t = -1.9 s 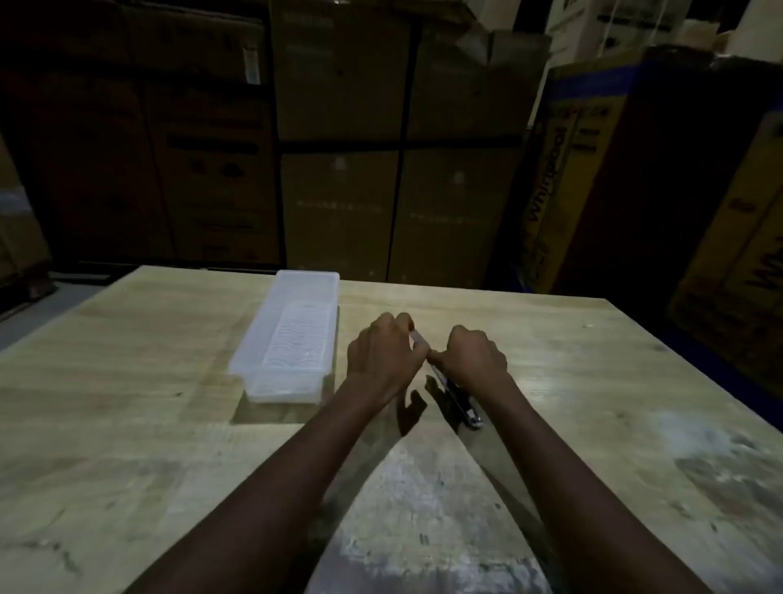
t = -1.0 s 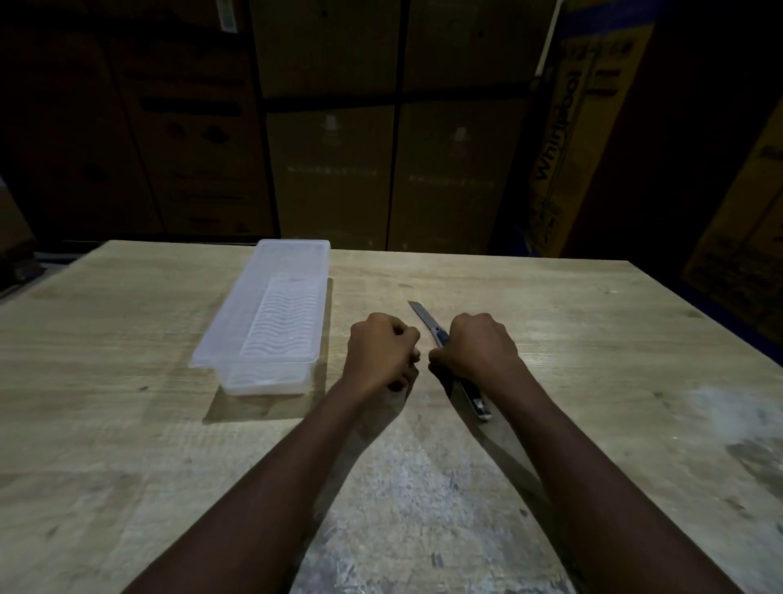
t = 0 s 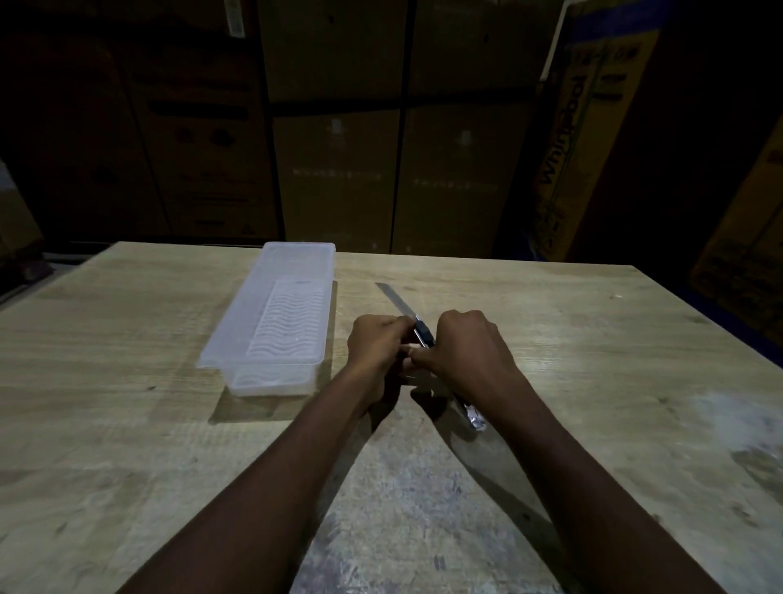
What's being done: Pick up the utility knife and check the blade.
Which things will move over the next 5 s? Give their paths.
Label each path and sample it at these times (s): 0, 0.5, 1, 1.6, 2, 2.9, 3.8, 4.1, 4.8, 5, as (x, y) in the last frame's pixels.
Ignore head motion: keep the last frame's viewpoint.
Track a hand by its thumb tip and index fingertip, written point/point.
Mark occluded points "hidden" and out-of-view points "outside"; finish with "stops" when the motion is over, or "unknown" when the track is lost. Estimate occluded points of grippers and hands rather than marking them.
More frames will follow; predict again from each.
silver and black utility knife: (436, 354) (427, 352) (419, 332) (415, 327) (416, 323) (413, 311) (412, 306) (410, 302) (407, 293) (404, 294)
left hand: (416, 317)/(425, 330) (409, 308)/(417, 319) (396, 305)/(403, 299) (377, 302)/(384, 294) (372, 299)/(380, 293) (363, 291)/(375, 287) (384, 289)/(392, 291) (380, 296)/(391, 290) (380, 289)/(391, 282) (382, 290)/(384, 279)
right hand: (408, 349)/(438, 350) (411, 303)/(403, 340) (412, 308)/(406, 336) (422, 322)/(417, 338) (430, 325)/(426, 342) (430, 318)/(430, 339) (434, 324)/(440, 314) (440, 320)/(443, 311) (431, 316)/(439, 307) (423, 321)/(431, 315)

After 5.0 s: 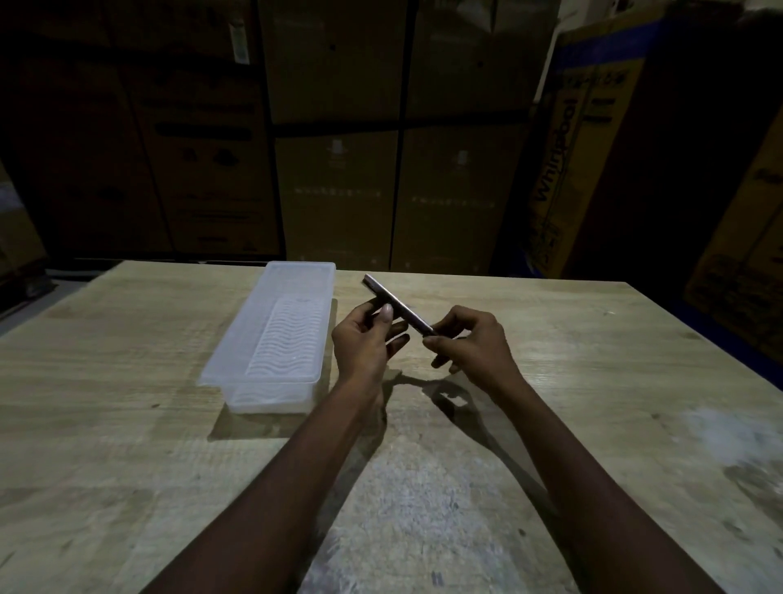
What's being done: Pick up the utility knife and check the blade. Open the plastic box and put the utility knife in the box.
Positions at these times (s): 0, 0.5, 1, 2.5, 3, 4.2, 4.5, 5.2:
silver and black utility knife: (407, 315) (412, 339) (452, 341) (419, 366) stops
translucent lidded plastic box: (276, 337) (276, 337) (276, 337) (276, 337) (359, 338) (246, 342) (239, 340) (246, 339)
left hand: (386, 310)/(388, 299) (393, 316)/(394, 308) (401, 330)/(394, 307) (402, 295)/(398, 267) (301, 326)/(316, 318) (232, 337)/(251, 334) (208, 344)/(233, 341) (230, 351)/(240, 330)
right hand: (425, 340)/(433, 335) (428, 356)/(425, 362) (458, 352)/(461, 354) (391, 320)/(396, 295) (290, 390)/(311, 349) (277, 272)/(298, 255) (375, 286)/(372, 278) (407, 360)/(400, 343)

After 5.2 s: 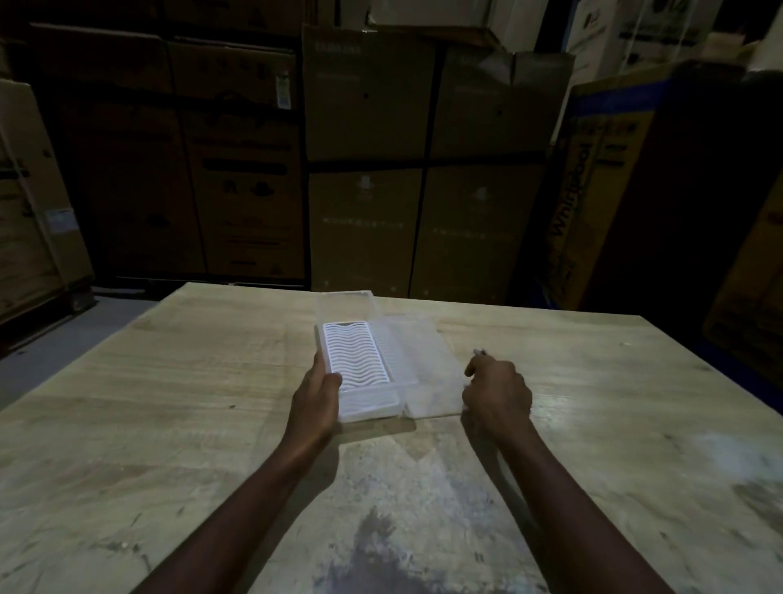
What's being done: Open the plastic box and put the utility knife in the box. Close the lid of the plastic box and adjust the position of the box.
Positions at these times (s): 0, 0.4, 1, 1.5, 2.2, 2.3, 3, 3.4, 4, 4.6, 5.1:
silver and black utility knife: (481, 355) (508, 380) (534, 389) (470, 337) (409, 355) (401, 352) (393, 367) stops
translucent lidded plastic box: (358, 358) (370, 361) (402, 363) (407, 370) (405, 355) (398, 352) (370, 361) (371, 359) (405, 366) (396, 360) (386, 355)
left hand: (336, 367)/(339, 350) (353, 371)/(344, 353) (387, 373)/(384, 357) (398, 380)/(389, 364) (404, 366)/(392, 345) (398, 365)/(387, 345) (357, 367)/(348, 352) (348, 367)/(355, 354) (386, 378)/(391, 361) (384, 371)/(382, 354) (380, 366)/(369, 351)
right hand: (475, 389)/(468, 374) (499, 359)/(518, 363) (519, 390)/(539, 386) (452, 329)/(476, 326) (407, 360)/(422, 341) (403, 361)/(416, 341) (450, 383)/(473, 367) (455, 373)/(474, 350) (462, 357)/(465, 341) (427, 341)/(427, 316) (395, 363)/(384, 328)

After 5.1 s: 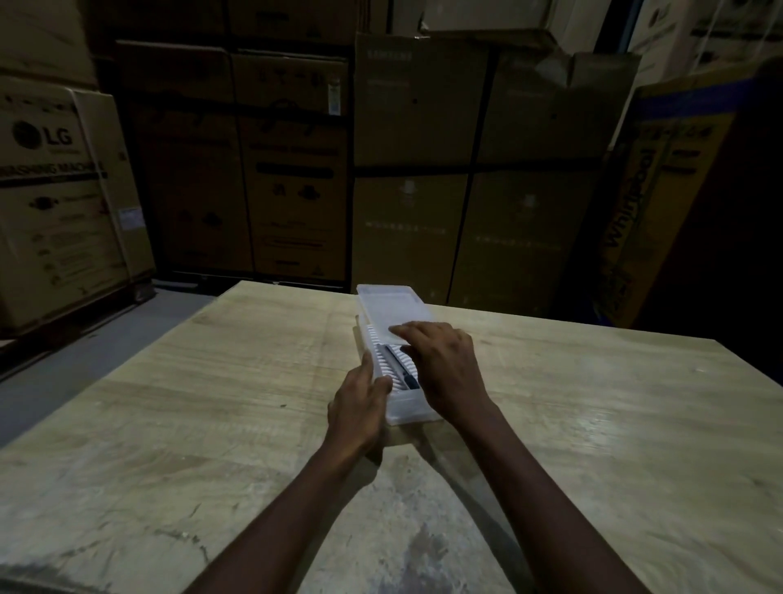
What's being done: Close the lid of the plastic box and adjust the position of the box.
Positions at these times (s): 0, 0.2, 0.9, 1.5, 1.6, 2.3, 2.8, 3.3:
left hand: (391, 367)/(379, 352) (384, 367)/(371, 352) (358, 346)/(365, 352) (381, 368)/(376, 390) (380, 371)/(380, 399) (382, 375)/(372, 405) (381, 370)/(375, 400) (343, 372)/(345, 400)
right hand: (406, 364)/(395, 328) (401, 353)/(389, 325) (391, 377)/(380, 348) (451, 359)/(449, 363) (463, 357)/(463, 378) (450, 361)/(444, 392) (453, 361)/(443, 389) (416, 379)/(422, 421)

